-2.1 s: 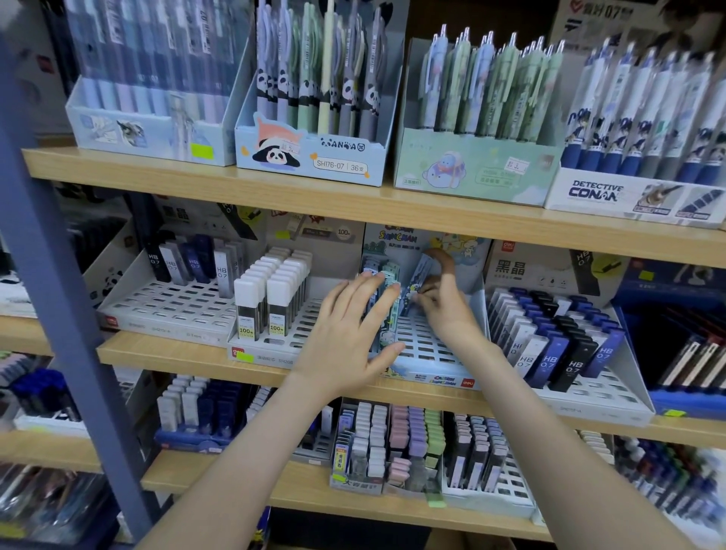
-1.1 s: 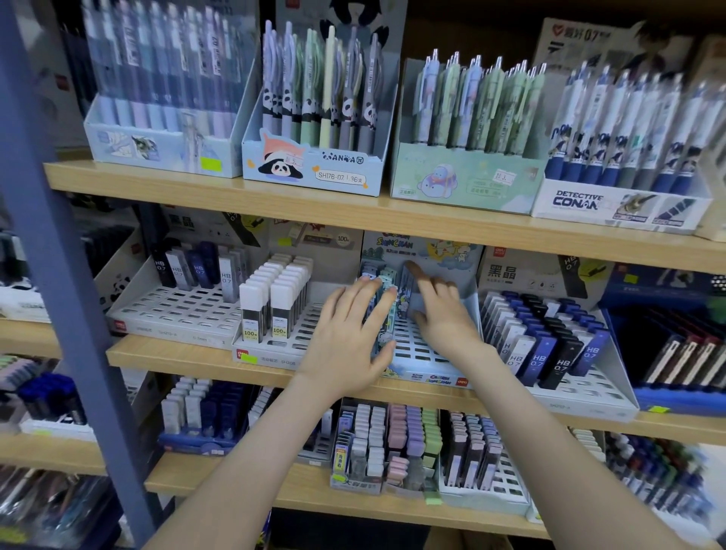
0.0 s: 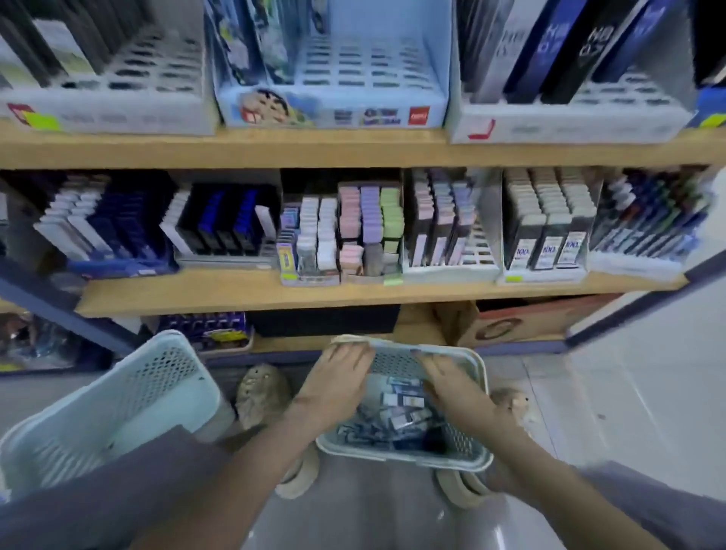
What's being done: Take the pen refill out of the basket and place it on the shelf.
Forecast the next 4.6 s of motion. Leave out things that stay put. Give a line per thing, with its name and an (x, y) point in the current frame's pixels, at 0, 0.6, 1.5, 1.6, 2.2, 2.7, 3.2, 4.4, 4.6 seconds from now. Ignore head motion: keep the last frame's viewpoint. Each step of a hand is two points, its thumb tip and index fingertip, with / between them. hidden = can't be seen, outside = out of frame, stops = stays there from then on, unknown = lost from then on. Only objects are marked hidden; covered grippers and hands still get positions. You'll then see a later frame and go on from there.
white-capped refill case: hidden (391, 417) (392, 427) (387, 416) (359, 326) (222, 218) outside hidden hidden
white-capped refill case: hidden hidden hidden hidden (348, 344) (144, 279) outside outside outside
left hand: (361, 394)/(369, 358) (347, 419)/(350, 392) (347, 409)/(339, 409) (348, 408)/(340, 406) (363, 363)/(360, 339) (204, 280)/(218, 283) outside outside/(9, 11) outside
right hand: (426, 378)/(421, 345) (427, 454)/(414, 419) (421, 447)/(406, 422) (411, 418)/(393, 395) (351, 356)/(355, 332) (201, 209)/(197, 182) outside outside outside

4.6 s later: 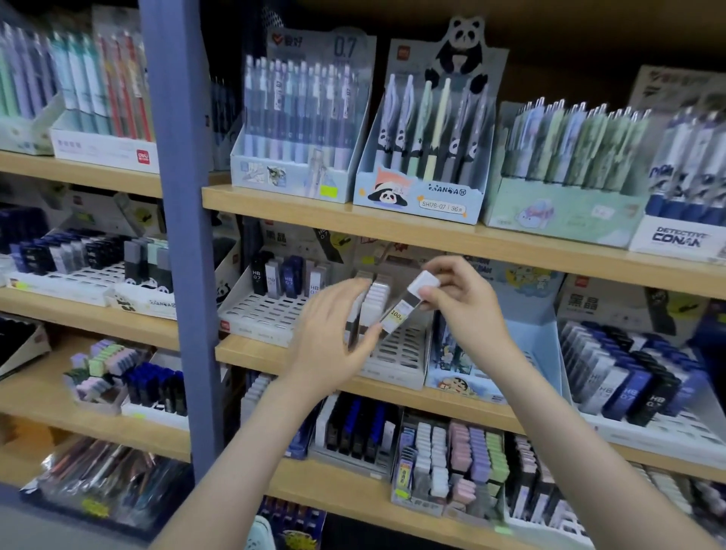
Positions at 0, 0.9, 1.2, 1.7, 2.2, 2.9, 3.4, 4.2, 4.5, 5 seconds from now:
left hand: (379, 319)/(370, 280) (395, 343)/(384, 295) (388, 341)/(381, 297) (390, 340)/(384, 295) (390, 339)/(384, 296) (390, 339)/(384, 294) (390, 339)/(383, 296) (385, 338)/(382, 296) (455, 446)/(456, 413) outside
right hand: (422, 284)/(422, 270) (418, 287)/(421, 275) (414, 287)/(416, 275) (411, 282)/(410, 272) (418, 273)/(411, 264) (417, 278)/(410, 273) (422, 279)/(399, 268) (411, 274)/(413, 265) (488, 382)/(471, 371) outside

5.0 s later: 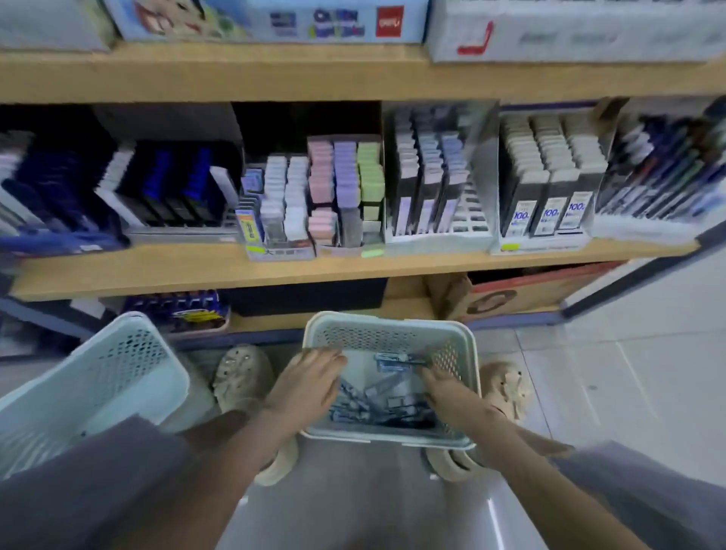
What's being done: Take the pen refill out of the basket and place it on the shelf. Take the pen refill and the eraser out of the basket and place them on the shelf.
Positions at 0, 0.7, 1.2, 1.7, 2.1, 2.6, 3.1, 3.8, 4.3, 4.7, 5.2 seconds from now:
translucent gray HB refill case: hidden hidden hidden hidden hidden hidden hidden (375, 349) (378, 319) (385, 301) (377, 149)
translucent gray HB refill case: hidden hidden hidden hidden hidden hidden hidden hidden (315, 278) (283, 239) (213, 102)
teal cartoon refill case: hidden hidden hidden hidden hidden (371, 382) (377, 376) (378, 301) (339, 289) (313, 249) (255, 114)
left hand: (336, 383)/(342, 365) (328, 395)/(334, 382) (328, 394)/(334, 383) (328, 393)/(332, 384) (328, 393)/(332, 386) (327, 393)/(332, 387) (328, 396)/(329, 379) (369, 365)/(378, 334) (343, 338)/(352, 322) (321, 315)/(345, 295) (271, 202)/(295, 195)
right hand: (431, 388)/(416, 355) (420, 397)/(384, 367) (412, 394)/(397, 379) (401, 396)/(386, 376) (405, 397)/(382, 371) (400, 393)/(382, 368) (412, 391)/(398, 369) (367, 355)/(355, 338) (377, 310)/(355, 291) (377, 282)/(334, 230) (380, 134)/(387, 43)

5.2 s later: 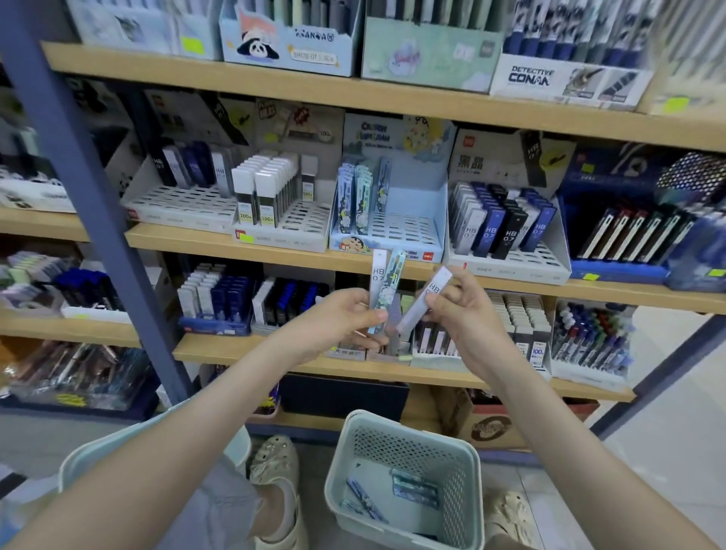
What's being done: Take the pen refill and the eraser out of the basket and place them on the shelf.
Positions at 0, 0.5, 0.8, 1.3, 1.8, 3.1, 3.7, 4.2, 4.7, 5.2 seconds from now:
translucent gray HB refill case: (423, 301) (459, 259) (542, 251) (548, 235) (550, 234) (524, 232) hidden hidden hidden hidden
translucent gray HB refill case: (377, 281) (378, 241) (421, 243) (449, 232) (449, 238) (454, 231) (512, 258) (541, 235) (531, 238) (530, 236)
teal cartoon refill case: (388, 286) (391, 248) (433, 246) (463, 236) (467, 239) (466, 233) (519, 271) (485, 248) (485, 247) (459, 222)
left hand: (388, 312)/(393, 311) (392, 274)/(394, 276) (432, 274)/(435, 275) (463, 262)/(468, 262) (469, 267)/(474, 269) (461, 258)/(469, 254) (506, 287)/(509, 281) (472, 276)/(471, 273) (475, 275)/(474, 269) (444, 258)/(444, 249)
right hand: (425, 296)/(429, 272) (470, 245)/(474, 226) (559, 239)/(573, 224) (562, 226)/(569, 208) (568, 220)/(574, 201) (530, 230)/(525, 211) (509, 247)/(517, 240) (552, 222)/(540, 213) (533, 227)/(526, 203) (451, 215)/(459, 173)

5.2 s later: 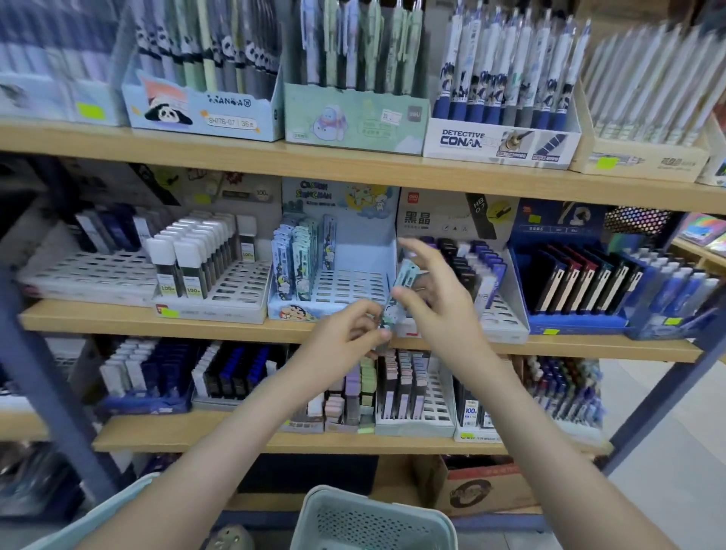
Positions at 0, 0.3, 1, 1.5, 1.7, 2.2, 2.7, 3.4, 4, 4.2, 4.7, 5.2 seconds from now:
teal cartoon refill case: (400, 291) (355, 263) (337, 244) (332, 245) stops
dark blue HB refill case: hidden hidden hidden hidden hidden hidden hidden hidden outside outside outside (369, 546)
left hand: (390, 329)/(388, 320) (301, 273)/(299, 250) (310, 269)/(303, 235) (312, 270)/(304, 236) (311, 271)/(304, 239) (306, 265)/(299, 236) (306, 264)/(300, 234) outside outside outside outside outside/(331, 542)
right hand: (392, 285)/(395, 240) (359, 243)/(373, 225) (338, 228)/(346, 210) (340, 246)/(334, 221) (345, 250)/(331, 214) (336, 251)/(322, 210) (329, 256)/(324, 210) outside outside outside outside outside/(382, 545)

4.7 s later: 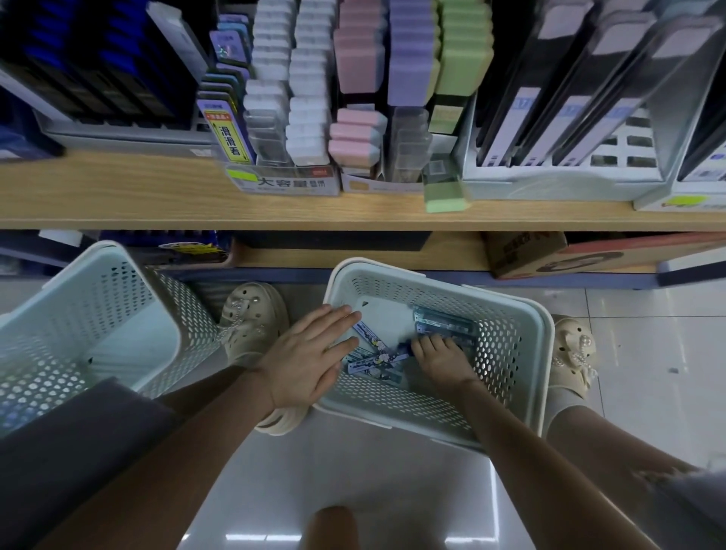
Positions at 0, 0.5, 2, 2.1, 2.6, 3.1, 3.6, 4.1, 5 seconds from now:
dark blue HB refill case: (408, 350) (420, 319) hidden hidden hidden hidden hidden hidden hidden
left hand: (341, 361)/(352, 338) (376, 355)/(370, 324) unknown
right hand: (422, 356)/(414, 333) (447, 362)/(439, 324) unknown

